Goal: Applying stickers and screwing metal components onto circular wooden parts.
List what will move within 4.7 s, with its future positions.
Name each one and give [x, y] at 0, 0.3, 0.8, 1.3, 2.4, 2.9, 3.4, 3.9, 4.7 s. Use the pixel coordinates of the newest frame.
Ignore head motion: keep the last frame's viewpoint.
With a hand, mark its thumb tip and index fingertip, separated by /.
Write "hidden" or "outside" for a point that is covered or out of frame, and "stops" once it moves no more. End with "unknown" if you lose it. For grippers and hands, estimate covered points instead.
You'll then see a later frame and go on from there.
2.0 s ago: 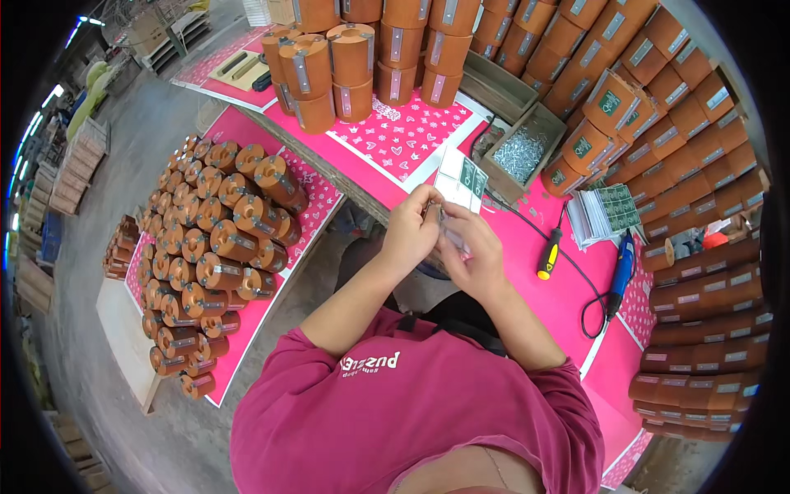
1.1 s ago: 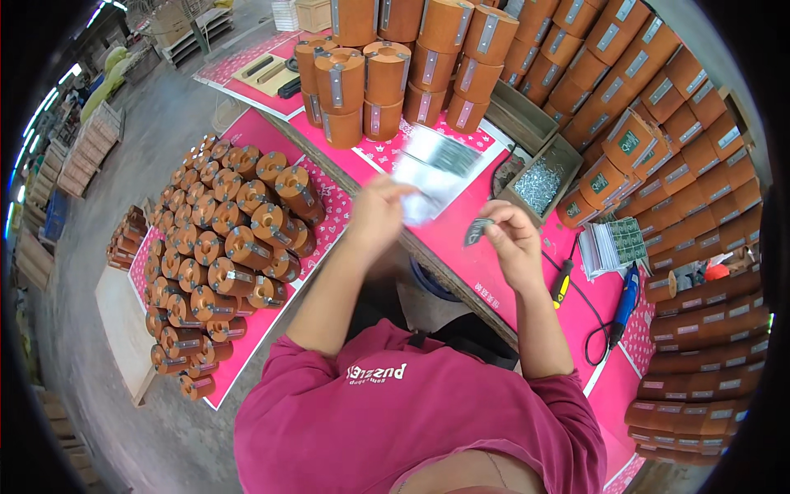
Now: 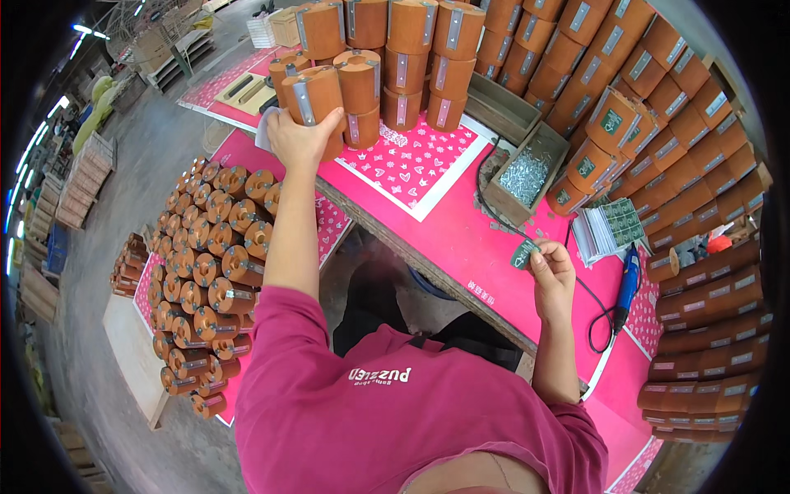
white sticker backing sheet: [265, 130] [295, 147] [361, 187] [441, 240] [442, 320] [408, 272] [377, 229] [408, 237] [421, 243]
wooden cylinder with metal strips: [314, 98] [444, 219] [483, 269] [478, 267] [488, 271] [453, 252] [458, 139] [472, 138] [472, 138]
green label sticker: [523, 253] [495, 251] [487, 275] [482, 271] [492, 276] [458, 263] [450, 152] [463, 145] [463, 145]
left hand: [340, 116]/[298, 110] [448, 233]/[435, 202] [485, 298]/[480, 255] [484, 288]/[469, 246] [480, 289]/[478, 248] [430, 239]/[443, 231] [363, 228]/[344, 197] [384, 245]/[375, 243] [421, 248]/[417, 222]
right hand: [534, 253]/[536, 251] [513, 244]/[516, 242] [496, 268]/[505, 267] [491, 269]/[498, 266] [482, 283]/[521, 210] [458, 250]/[467, 194] [454, 136]/[478, 116] [420, 193]/[420, 182] [436, 245]/[442, 216]

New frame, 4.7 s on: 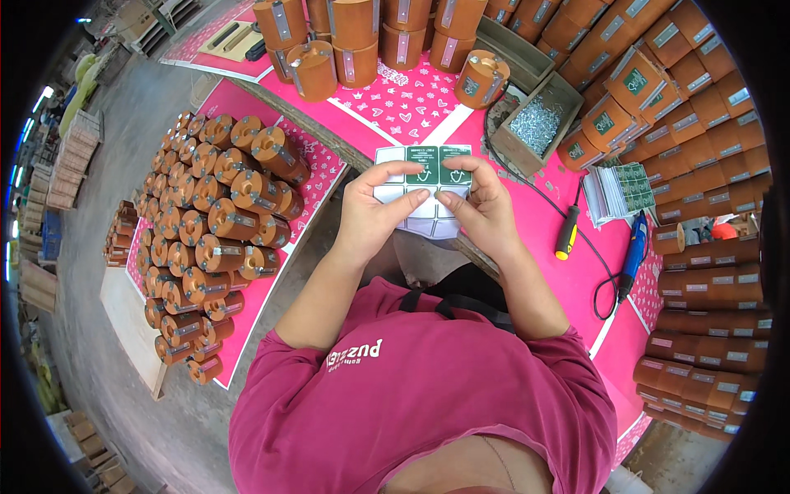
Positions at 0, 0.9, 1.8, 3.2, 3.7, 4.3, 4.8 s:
white sticker backing sheet: [423, 191] [409, 201] [404, 191] [360, 191] [326, 177] [460, 252] [483, 246]
wooden cylinder with metal strips: hidden hidden hidden outside outside [408, 219] [447, 194]
green label sticker: [422, 164] [416, 175] [424, 163] outside outside [442, 229] [494, 210]
left hand: [424, 197]/[419, 168] [411, 195]/[398, 149] [399, 179]/[402, 173] [347, 178]/[351, 173] [307, 158]/[311, 154] [400, 230]/[420, 189] [414, 196]/[445, 181]
right hand: [440, 194]/[447, 161] [431, 198]/[432, 185] [438, 184]/[440, 172] outside outside [439, 212]/[442, 204] [499, 194]/[500, 188]

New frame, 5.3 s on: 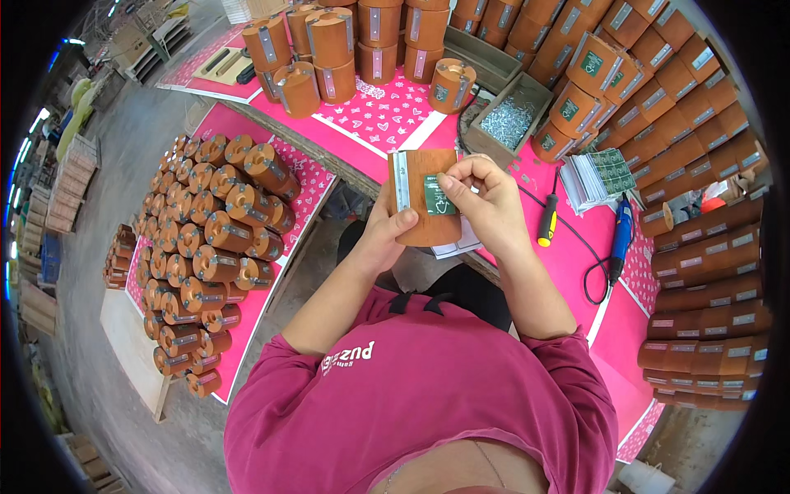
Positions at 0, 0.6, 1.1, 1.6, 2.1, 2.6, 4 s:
white sticker backing sheet: [459, 242] [451, 249] [446, 253] [460, 252] [462, 263] [462, 233] [384, 173]
wooden cylinder with metal strips: [425, 198] [424, 199] [420, 200] [425, 205] [429, 209] [424, 210] [445, 108]
green label sticker: [439, 195] [436, 198] [430, 199] [432, 207] [432, 209] [432, 223] [435, 122]
left hand: [412, 210]/[418, 168] [424, 216]/[415, 170] [423, 219]/[413, 172] [422, 224]/[422, 170] [400, 190]/[433, 175] [393, 188]/[411, 171] [378, 172]/[324, 132]
right hand: [441, 181]/[447, 181] [438, 184]/[445, 183] [434, 187]/[443, 185] [431, 178]/[475, 132] [420, 233]/[451, 145] [422, 196]/[425, 151] [413, 159]/[416, 121]

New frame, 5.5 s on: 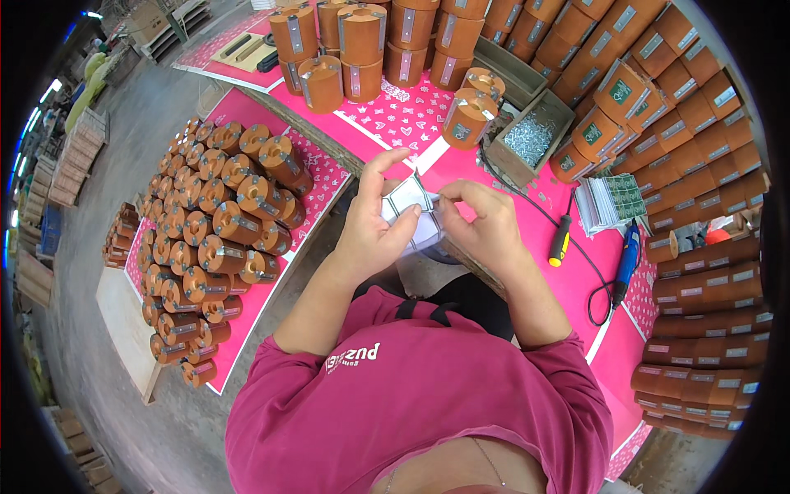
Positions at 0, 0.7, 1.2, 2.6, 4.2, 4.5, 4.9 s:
white sticker backing sheet: [413, 212] [398, 236] [425, 246] hidden hidden hidden hidden
wooden cylinder with metal strips: [362, 35] [362, 35] [362, 35] [362, 35] [485, 237] [487, 243] [486, 247]
green label sticker: [422, 191] [493, 169] [497, 217] [455, 230] [491, 244] stops
left hand: [413, 211]/[403, 154] [383, 213]/[379, 194] [408, 243]/[406, 244] [443, 242]/[446, 241] [476, 223]/[471, 199] [481, 239]/[473, 203] [490, 259]/[472, 203]
right hand: [445, 204]/[446, 197] [503, 177]/[501, 175] [507, 221]/[507, 220] [469, 225]/[470, 221] [505, 235]/[507, 241] [500, 240]/[505, 245] [499, 240]/[505, 246]

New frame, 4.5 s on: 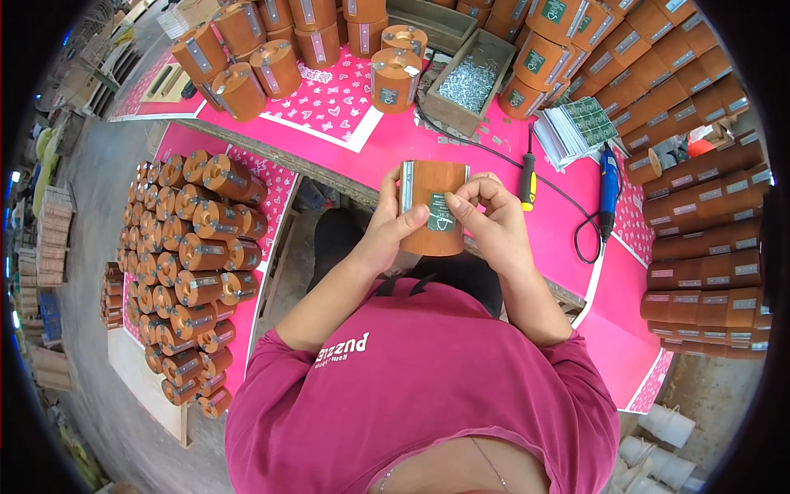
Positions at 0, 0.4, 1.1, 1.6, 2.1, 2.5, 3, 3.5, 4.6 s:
wooden cylinder with metal strips: [433, 207] [434, 211] [438, 214] [443, 219] [442, 209] [450, 183] [446, 170] [445, 176] [459, 187]
green label sticker: [441, 212] [441, 210] [443, 210] [447, 228] [446, 228] [445, 220] [443, 211] [441, 203] hidden
left hand: [424, 205]/[414, 166] [441, 224]/[413, 167] [444, 227]/[416, 170] [443, 215]/[428, 170] [434, 199]/[426, 156] [444, 210]/[427, 141] [446, 199]/[425, 134] [432, 193]/[445, 169] [461, 216]/[459, 198]
right hand: [450, 200]/[457, 204] [448, 199]/[457, 204] [448, 206]/[463, 206] [451, 210]/[478, 164] [453, 248]/[473, 153] [446, 226]/[478, 139] [446, 203]/[479, 149] [468, 181]/[477, 171] [490, 182]/[487, 170]

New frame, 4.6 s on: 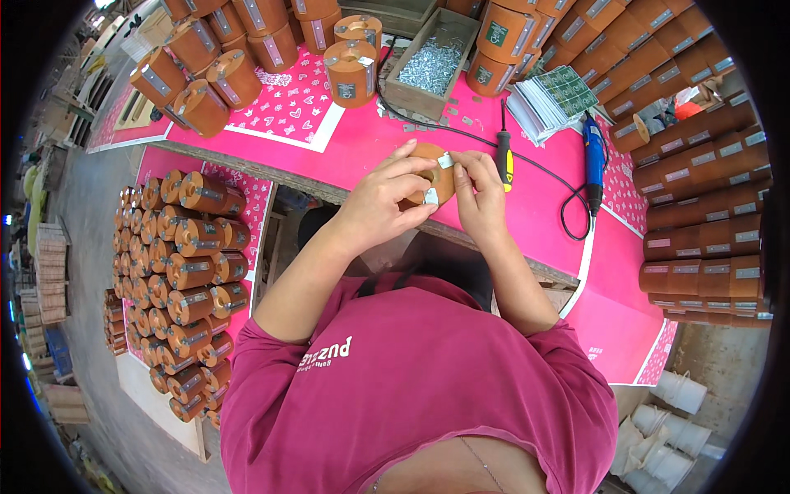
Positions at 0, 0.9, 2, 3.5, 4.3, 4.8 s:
black and yellow screwdriver: [504, 159] [615, 140] [535, 142] [533, 135] [523, 136] [507, 126]
left hand: [430, 207]/[426, 188] [443, 203]/[440, 178] unknown
right hand: [459, 167]/[455, 155] [627, 149]/[638, 146] [523, 109]/[548, 105] [516, 108]/[544, 96] [501, 110]/[533, 100] [482, 136]/[504, 108]

